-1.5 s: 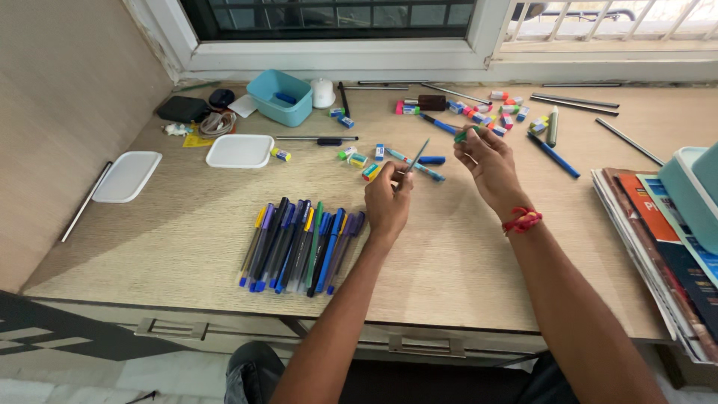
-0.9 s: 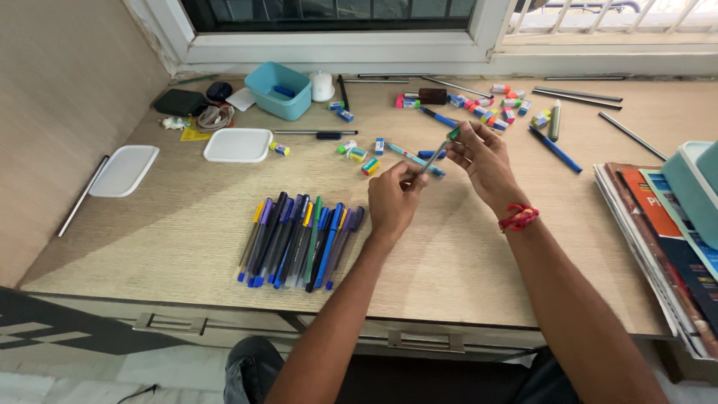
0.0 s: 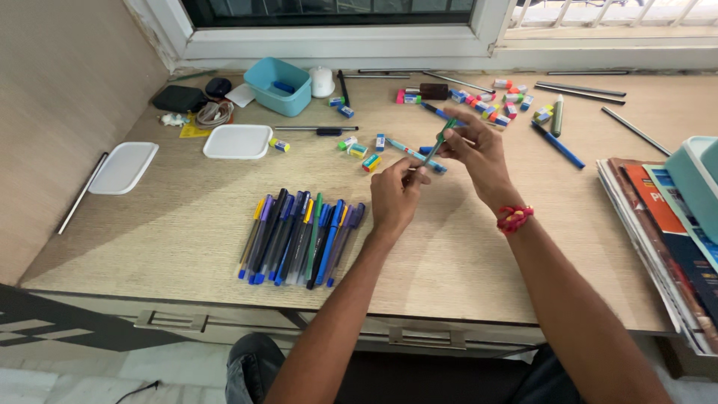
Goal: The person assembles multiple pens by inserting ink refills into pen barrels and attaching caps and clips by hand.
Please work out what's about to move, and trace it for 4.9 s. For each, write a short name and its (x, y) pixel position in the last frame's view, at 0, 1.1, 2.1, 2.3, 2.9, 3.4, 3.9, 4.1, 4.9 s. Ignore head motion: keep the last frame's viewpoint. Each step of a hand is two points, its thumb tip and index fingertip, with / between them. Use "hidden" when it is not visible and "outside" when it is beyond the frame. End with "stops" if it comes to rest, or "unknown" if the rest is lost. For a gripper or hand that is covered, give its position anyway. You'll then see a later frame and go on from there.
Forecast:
green pen body: (430, 156) (419, 162) (327, 224) (328, 220) (321, 240) stops
green pen cap: (445, 130) (425, 137) (333, 206) (332, 205) (329, 211) stops
left hand: (424, 170)/(425, 169) (418, 168)/(411, 175) (322, 237)/(309, 235) (324, 232)/(317, 236) (376, 166)/(370, 174) (419, 139)/(415, 144) (411, 135)/(409, 141) stops
right hand: (448, 133)/(446, 116) (434, 138)/(424, 127) (438, 136)/(426, 135) (438, 135)/(426, 135) (440, 132)/(424, 133) (441, 133)/(428, 133) (437, 136)/(430, 134) (445, 132)/(439, 131) (453, 123)/(452, 118)

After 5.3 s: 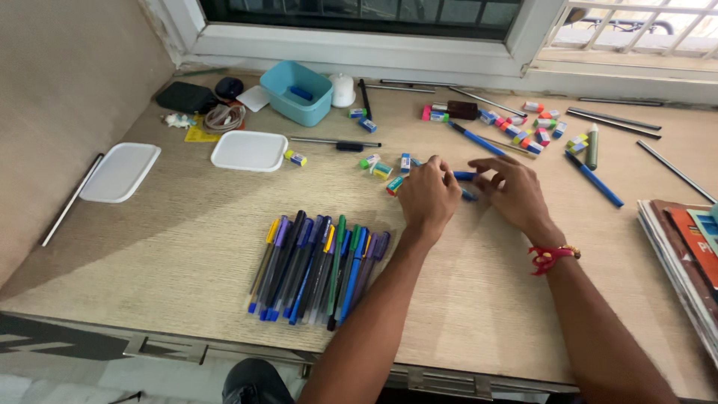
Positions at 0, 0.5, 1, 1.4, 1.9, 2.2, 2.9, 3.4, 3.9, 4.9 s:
blue pen cap: (463, 176) (466, 158) (448, 154) (447, 156) (437, 160) (434, 161) (449, 177) (453, 181) (452, 178) (427, 219)
blue pen body: (479, 140) (479, 140) (477, 140) (489, 157) (491, 155) (487, 159) (484, 175) (482, 182) (479, 182) hidden
left hand: (448, 169)/(445, 172) (467, 158)/(459, 152) (450, 157)/(449, 153) (454, 159)/(454, 154) (448, 158)/(449, 151) (452, 156)/(452, 150) (479, 178)/(474, 171) (481, 185)/(474, 178) (479, 181)/(465, 170) (432, 243)/(420, 204)
right hand: (482, 182)/(475, 163) (476, 171)/(478, 157) (488, 170)/(498, 145) (501, 173)/(511, 160) (517, 165)/(506, 162) (518, 162)/(500, 154) (492, 177)/(478, 162) (492, 182)/(480, 175) (492, 180)/(482, 176) (497, 156)/(482, 174)

